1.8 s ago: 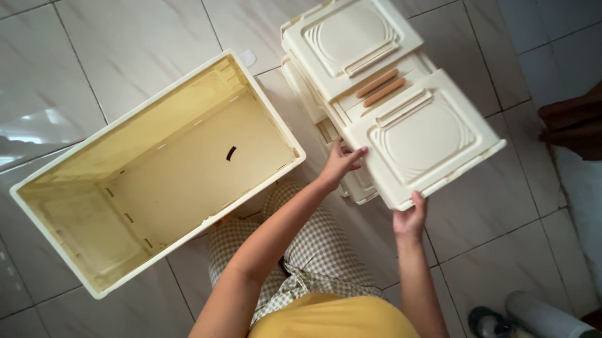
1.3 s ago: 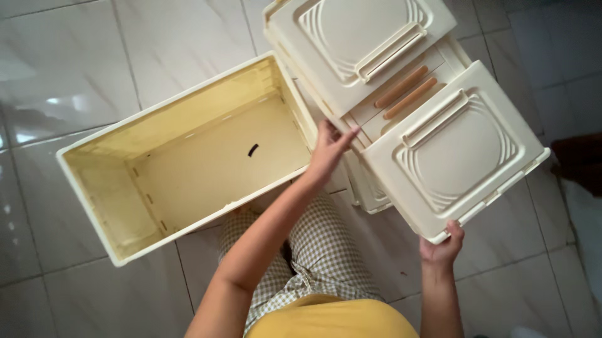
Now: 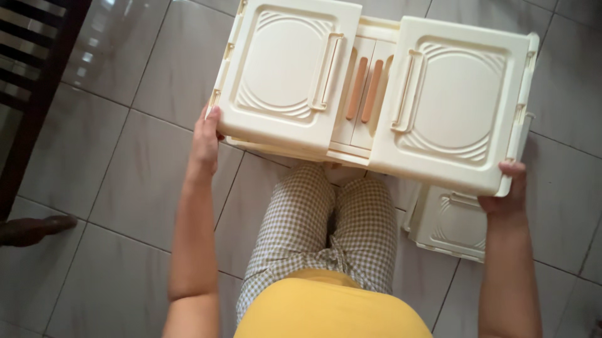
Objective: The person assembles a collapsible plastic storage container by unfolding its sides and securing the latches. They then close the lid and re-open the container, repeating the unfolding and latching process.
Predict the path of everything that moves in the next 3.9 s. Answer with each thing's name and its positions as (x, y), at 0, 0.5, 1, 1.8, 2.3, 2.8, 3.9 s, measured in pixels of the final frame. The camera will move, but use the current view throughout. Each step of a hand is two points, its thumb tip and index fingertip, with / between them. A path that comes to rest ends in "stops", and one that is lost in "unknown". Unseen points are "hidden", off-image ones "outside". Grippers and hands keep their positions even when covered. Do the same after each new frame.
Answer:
cream folding storage container with brown handles: (365, 90) (359, 89) (362, 88) (357, 95) (358, 83) (355, 81) (326, 65)
left hand: (215, 107)/(224, 98) (213, 120)/(216, 105) (220, 119)/(219, 107) (223, 122)/(225, 110) (225, 106)/(232, 94) (221, 102)/(229, 92) (299, 83)/(246, 62)
right hand: (505, 163)/(482, 140) (500, 141)/(475, 129) (495, 138)/(480, 131) (478, 148)/(466, 140) (477, 135)/(466, 128) (474, 134)/(466, 123) (392, 172)/(406, 159)

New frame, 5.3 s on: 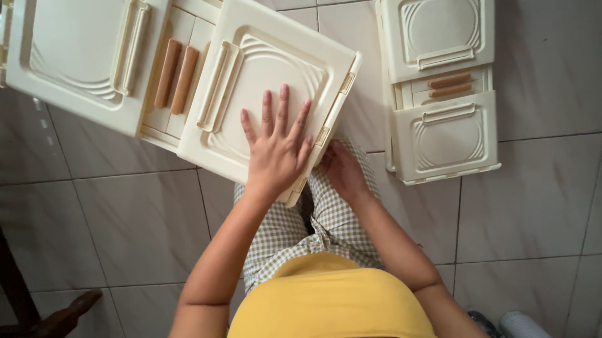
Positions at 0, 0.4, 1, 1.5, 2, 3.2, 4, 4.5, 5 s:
cream folding storage container with brown handles: (179, 75) (179, 76) (169, 68) (164, 67) (166, 67) (165, 81) (163, 82) (182, 73) (199, 64)
cream storage bin with black wheels: hidden hidden hidden hidden hidden hidden (209, 163) (212, 153) (232, 152)
left hand: (311, 137)/(306, 99) (311, 135)/(307, 99) (326, 160)/(301, 107) (309, 147)/(298, 104) (310, 152)/(299, 106) (146, 140)/(151, 129) (177, 150)/(171, 136) (144, 171)/(112, 154) (71, 146)/(71, 124)
right hand: (337, 141)/(322, 138) (342, 151)/(335, 146) (333, 159)/(323, 148) (347, 123)/(332, 83) (328, 122)/(311, 91) (273, 219)/(273, 190) (310, 178)/(291, 170) (333, 152)/(316, 146) (369, 119)/(351, 115)

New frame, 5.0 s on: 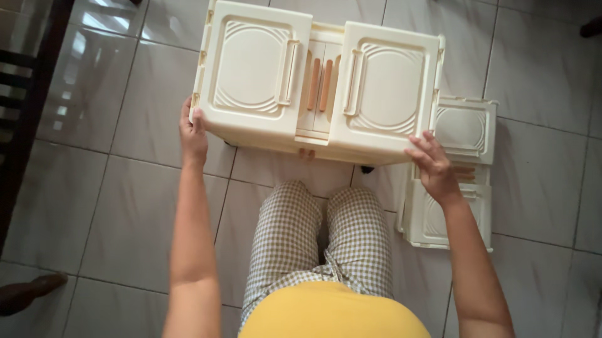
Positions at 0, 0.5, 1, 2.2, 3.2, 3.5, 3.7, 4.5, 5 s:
cream folding storage container with brown handles: (320, 84) (316, 72) (339, 66) (370, 73) (363, 78) (363, 79) (365, 80) (366, 89) (365, 88)
cream storage bin with black wheels: (307, 153) (319, 142) (347, 136) hidden hidden hidden hidden hidden hidden
left hand: (197, 107)/(199, 95) (206, 135)/(207, 122) (252, 149)/(244, 132) (250, 97)/(247, 90) (297, 156)/(280, 154) (301, 158)/(282, 158) (295, 163)/(281, 161) (310, 192)/(308, 184) (309, 194)/(308, 192)
right hand: (415, 158)/(406, 150) (427, 111)/(418, 107) (393, 126)/(427, 96) (340, 161)/(368, 143) (403, 146)/(405, 132) (403, 142)/(408, 126) (406, 142)/(413, 128) (354, 203)/(352, 198) (350, 211)/(350, 203)

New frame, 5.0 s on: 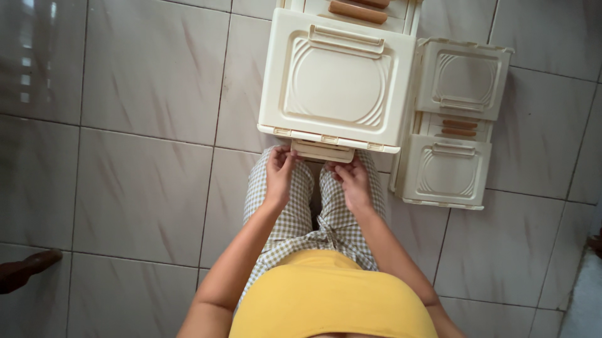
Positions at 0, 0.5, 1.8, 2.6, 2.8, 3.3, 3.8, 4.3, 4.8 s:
cream folding storage container with brown handles: (355, 21) (357, 20) (351, 24) (353, 9) (351, 6) (315, 9) outside outside outside
cream storage bin with black wheels: hidden hidden hidden hidden hidden hidden (333, 75) (329, 70) (317, 61)
left hand: (294, 152)/(293, 149) (295, 151)/(262, 132) (291, 152)/(265, 121) (288, 144)/(262, 117) (280, 140)/(253, 111) (281, 148)/(222, 132) (263, 131)/(207, 119) (252, 126)/(200, 106) (207, 94)/(161, 53)
right hand: (338, 167)/(338, 158) (344, 169)/(343, 160) (346, 159)/(397, 146) (347, 153)/(394, 141) (341, 153)/(386, 142) (314, 171)/(330, 146) (296, 162)/(286, 139) (352, 24)/outside (338, 29)/outside

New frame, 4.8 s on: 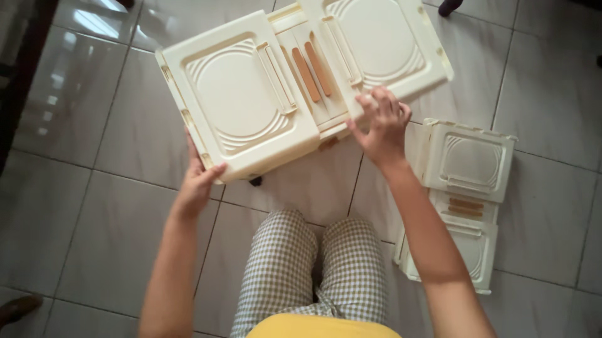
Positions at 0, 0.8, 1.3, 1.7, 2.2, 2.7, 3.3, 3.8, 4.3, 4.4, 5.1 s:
cream folding storage container with brown handles: (309, 73) (318, 158) (320, 169) (317, 170) (325, 167) (325, 164) (319, 160) (327, 153) (331, 148) (331, 150) (334, 157)
left hand: (224, 165)/(189, 127) (202, 196)/(192, 158) (301, 225)/(289, 194) (293, 223)/(296, 201) (286, 219)/(276, 215) (197, 196)/(202, 191) (179, 183)/(177, 166) (275, 192)/(277, 182) (270, 197)/(270, 189) (269, 197)/(270, 189) (294, 157)/(291, 118)
right hand: (347, 120)/(359, 98) (324, 217)/(334, 197) (325, 230)/(328, 210) (355, 250)/(369, 228) (458, 255)/(481, 245) (508, 246)/(525, 241) (470, 199)/(482, 189) (339, 155)/(348, 146) (322, 147)/(342, 133) (321, 148)/(342, 132) (323, 172)/(346, 151)

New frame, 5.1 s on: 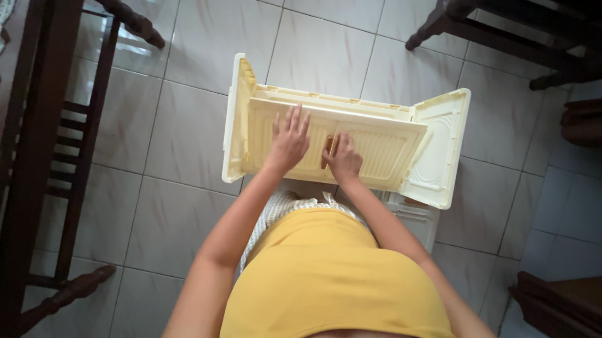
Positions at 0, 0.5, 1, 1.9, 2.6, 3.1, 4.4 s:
cream folding storage container with brown handles: (333, 139) (332, 140) (326, 140) (297, 147) (294, 146) (301, 144) (332, 142)
left hand: (306, 138)/(306, 112) (307, 143)/(307, 131) (293, 172)/(300, 161) (217, 200)/(214, 183) (216, 195)/(219, 187) (217, 191)/(221, 187) (389, 212)/(390, 204)
right hand: (324, 150)/(341, 135) (330, 173)/(340, 158) (346, 175)/(347, 162) (257, 205)/(245, 185) (250, 201)/(229, 188) (253, 199)/(233, 187) (415, 217)/(418, 200)

